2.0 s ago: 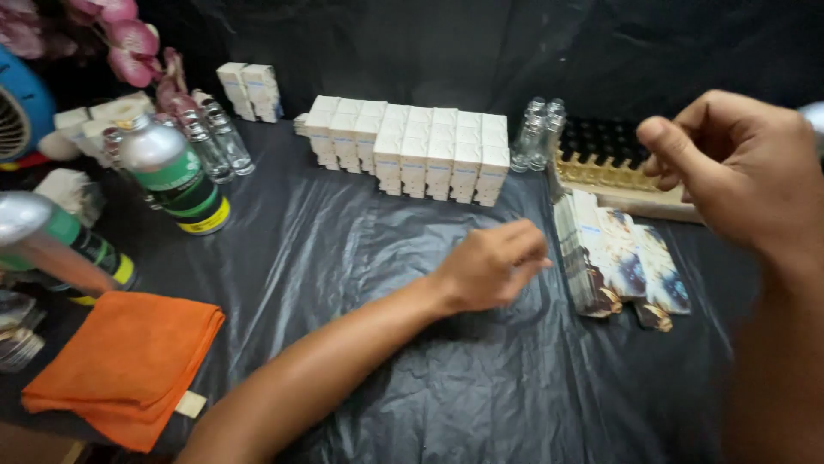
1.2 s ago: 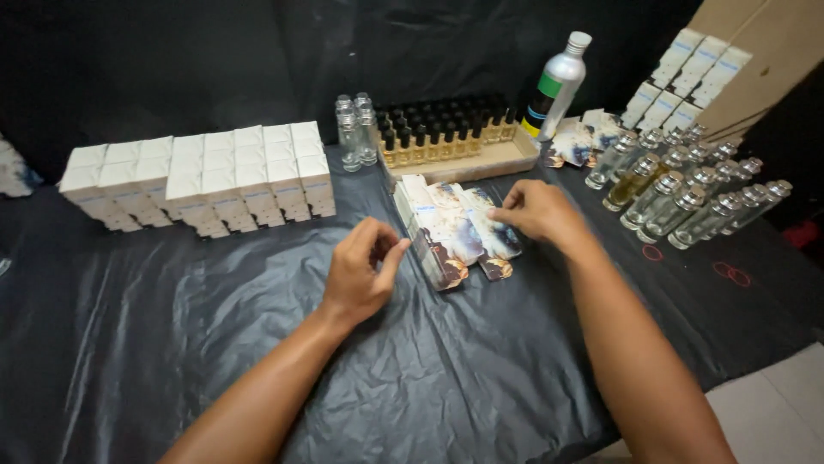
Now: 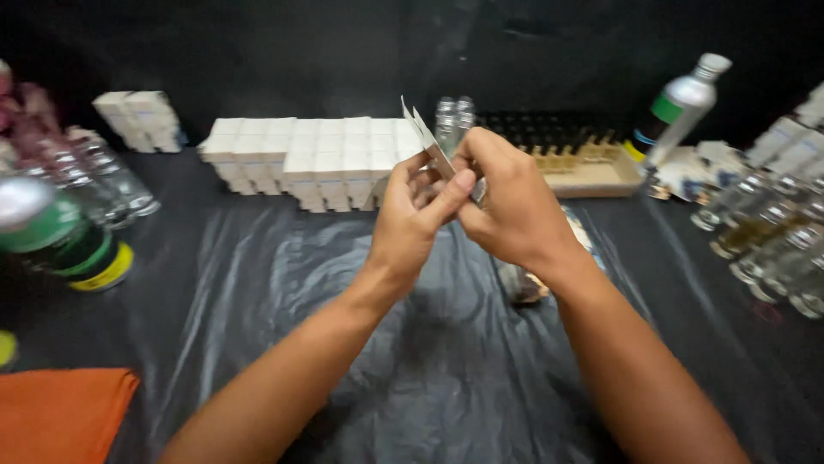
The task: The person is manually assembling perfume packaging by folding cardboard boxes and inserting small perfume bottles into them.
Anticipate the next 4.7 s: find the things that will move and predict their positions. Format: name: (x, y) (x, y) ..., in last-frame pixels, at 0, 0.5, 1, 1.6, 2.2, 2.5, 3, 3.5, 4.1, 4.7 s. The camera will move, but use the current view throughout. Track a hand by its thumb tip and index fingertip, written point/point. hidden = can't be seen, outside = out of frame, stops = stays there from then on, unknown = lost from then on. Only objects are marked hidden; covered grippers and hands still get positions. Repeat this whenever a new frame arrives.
printed cardboard perfume box: (435, 152) (384, 189) (403, 181) (401, 187) (390, 174) (396, 176) (394, 178) (422, 204) (429, 211) (429, 212)
left hand: (474, 172)/(437, 151) (416, 225)/(401, 168) (407, 191)/(395, 189) (401, 192)/(397, 185) (395, 183)/(379, 201) (398, 183)/(374, 165) (417, 193)/(395, 145) (432, 234)/(430, 188) (435, 243)/(434, 199) (433, 244)/(435, 200)
right hand: (457, 191)/(459, 175) (397, 195)/(402, 130) (415, 180)/(451, 174) (439, 169)/(442, 165) (405, 177)/(428, 188) (436, 160)/(442, 165) (419, 174)/(433, 170) (470, 119)/(459, 149) (465, 166)/(457, 157) (469, 167)/(453, 156)

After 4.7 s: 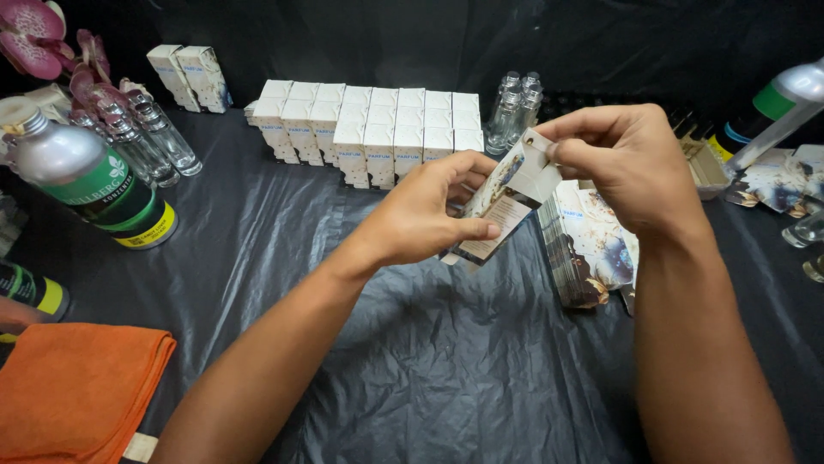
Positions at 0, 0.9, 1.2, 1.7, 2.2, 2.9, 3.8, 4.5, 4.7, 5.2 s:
printed cardboard perfume box: (507, 198) (505, 202) (502, 202) (487, 168) (498, 209) (505, 209) (511, 217) stops
left hand: (500, 235)/(507, 185) (497, 238)/(506, 192) (498, 236)/(505, 188) (492, 192)/(473, 147) (499, 231)/(486, 167) (512, 248)/(512, 198) (523, 258)/(518, 200) (519, 255)/(507, 207) stops
right hand: (550, 149)/(532, 136) (527, 147)/(527, 147) (529, 159)/(527, 140) (520, 196)/(512, 135) (492, 236)/(488, 188) (559, 101)/(532, 129) (516, 148)/(525, 151) (530, 149)/(525, 145) (543, 155)/(524, 141) (545, 153)/(524, 139)

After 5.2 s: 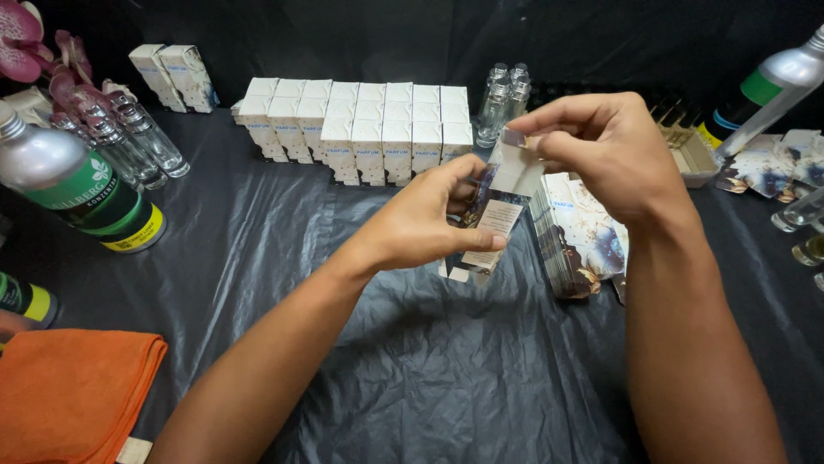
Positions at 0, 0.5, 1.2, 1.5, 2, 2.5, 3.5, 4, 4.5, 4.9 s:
printed cardboard perfume box: (494, 209) (494, 176) (491, 172) (494, 184) (488, 185) (487, 186) (504, 187) (468, 199) (462, 210) (462, 212)
left hand: (505, 245)/(499, 194) (505, 222)/(480, 128) (508, 204)/(489, 115) (508, 212)/(502, 150) (506, 207)/(478, 140) (504, 208)/(487, 125) (473, 222)/(475, 193) (471, 230)/(461, 197) (468, 232)/(459, 196) (469, 239)/(459, 201)
right hand: (531, 144)/(509, 130) (555, 110)/(561, 92) (526, 143)/(506, 128) (554, 86)/(547, 64) (510, 140)/(510, 122) (511, 146)/(512, 132) (496, 199)/(508, 125) (469, 201)/(481, 121) (664, 90)/(659, 87) (648, 142)/(641, 122)

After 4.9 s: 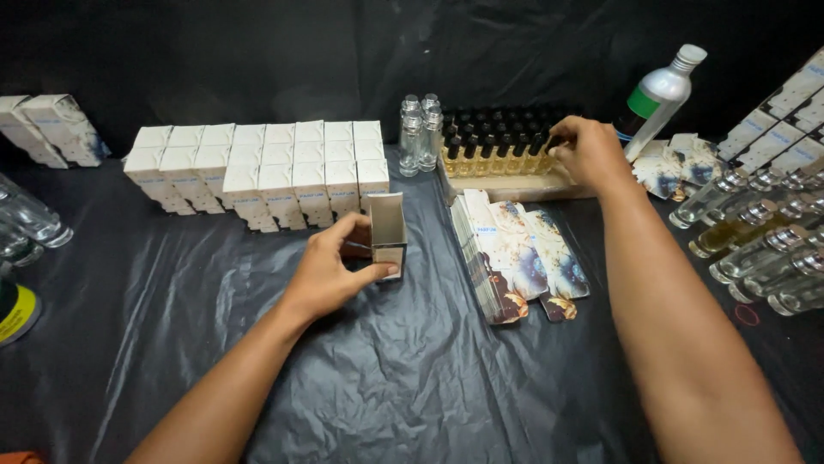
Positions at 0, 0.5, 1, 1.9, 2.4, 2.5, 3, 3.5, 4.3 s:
small black-capped perfume bottle: (552, 156) (577, 91) (401, 204) hidden hidden hidden hidden hidden hidden
left hand: (398, 272)/(383, 234) (399, 270)/(381, 234) (398, 263)/(380, 232) (397, 261)/(379, 224) (398, 265)/(382, 226) (398, 265)/(381, 224) (395, 255)/(366, 197) (385, 250)/(382, 218) (384, 246)/(374, 221)
right hand: (558, 154)/(550, 135) (599, 80)/(612, 57) (424, 197)/(428, 168) (385, 229)/(384, 223) (393, 238)/(386, 237) (391, 238)/(385, 238) (407, 246)/(408, 204) (404, 239)/(394, 220) (386, 230)/(386, 219)

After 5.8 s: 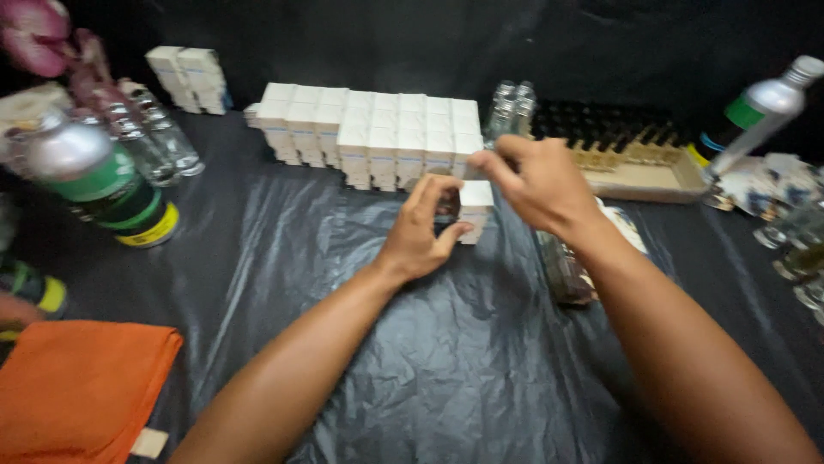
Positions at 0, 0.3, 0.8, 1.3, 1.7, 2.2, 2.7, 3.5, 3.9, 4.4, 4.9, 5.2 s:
printed cardboard perfume box: (472, 211) (448, 184) (297, 155) (313, 156) (322, 158) (323, 156) (330, 153) stops
printed cardboard perfume box: (626, 232) (626, 232) (626, 232) (626, 232) (626, 232) (626, 232) (626, 232) (626, 232) (663, 251) (744, 171) (581, 94) (547, 104)
left hand: (471, 223)/(462, 185) (448, 197)/(435, 160) (289, 167)/(280, 128) (309, 168)/(301, 136) (314, 165)/(314, 137) (324, 171)/(301, 130) (328, 138)/(313, 138) (612, 208)/(600, 203) (623, 225)/(613, 223) (608, 197)/(576, 159) (546, 129)/(535, 91) (510, 143)/(525, 93)
right hand: (473, 155)/(503, 177) (523, 100)/(514, 158) (597, 94)/(541, 143) (593, 117)/(539, 152) (580, 119)/(530, 155) (571, 118)/(527, 155) (557, 111)/(519, 160) (636, 228)/(653, 229) (607, 254)/(634, 244) (670, 175)/(685, 169) (496, 160)/(546, 139) (493, 187)/(540, 61)

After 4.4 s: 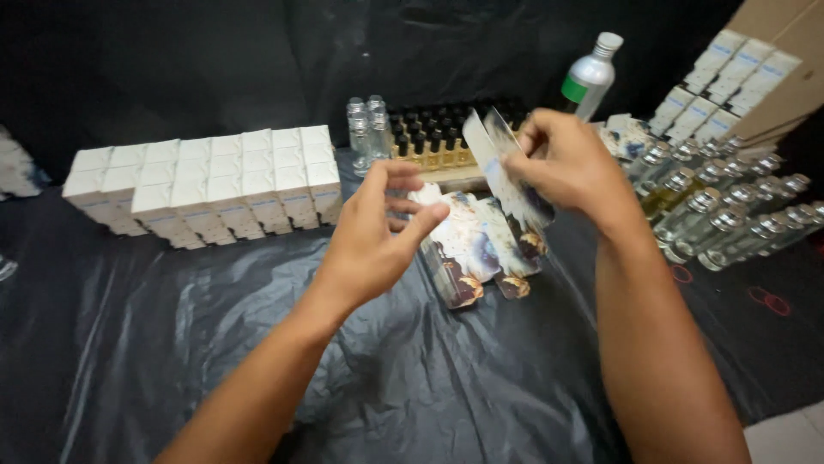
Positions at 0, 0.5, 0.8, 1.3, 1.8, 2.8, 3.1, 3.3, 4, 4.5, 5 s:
printed cardboard perfume box: (509, 178) (325, 147) (288, 169) (273, 195) (283, 219) (314, 136) (318, 155) (316, 175) (299, 154) (301, 143) (329, 184)
left hand: (442, 207)/(413, 173) (340, 164)/(342, 117) (291, 192)/(317, 127) (243, 200)/(317, 152) (245, 235)/(329, 187) (309, 159)/(296, 157) (323, 177)/(290, 147) (304, 190)/(305, 149) (291, 159)/(243, 120) (322, 173)/(295, 102) (340, 227)/(339, 171)
right hand: (511, 165)/(523, 156) (311, 200)/(354, 169) (300, 237)/(304, 97) (291, 235)/(305, 120) (303, 256)/(329, 152) (332, 147)/(367, 148) (358, 143)/(375, 140) (358, 148)/(342, 129) (355, 158)/(356, 132) (336, 178)/(356, 139) (412, 65)/(372, 100)

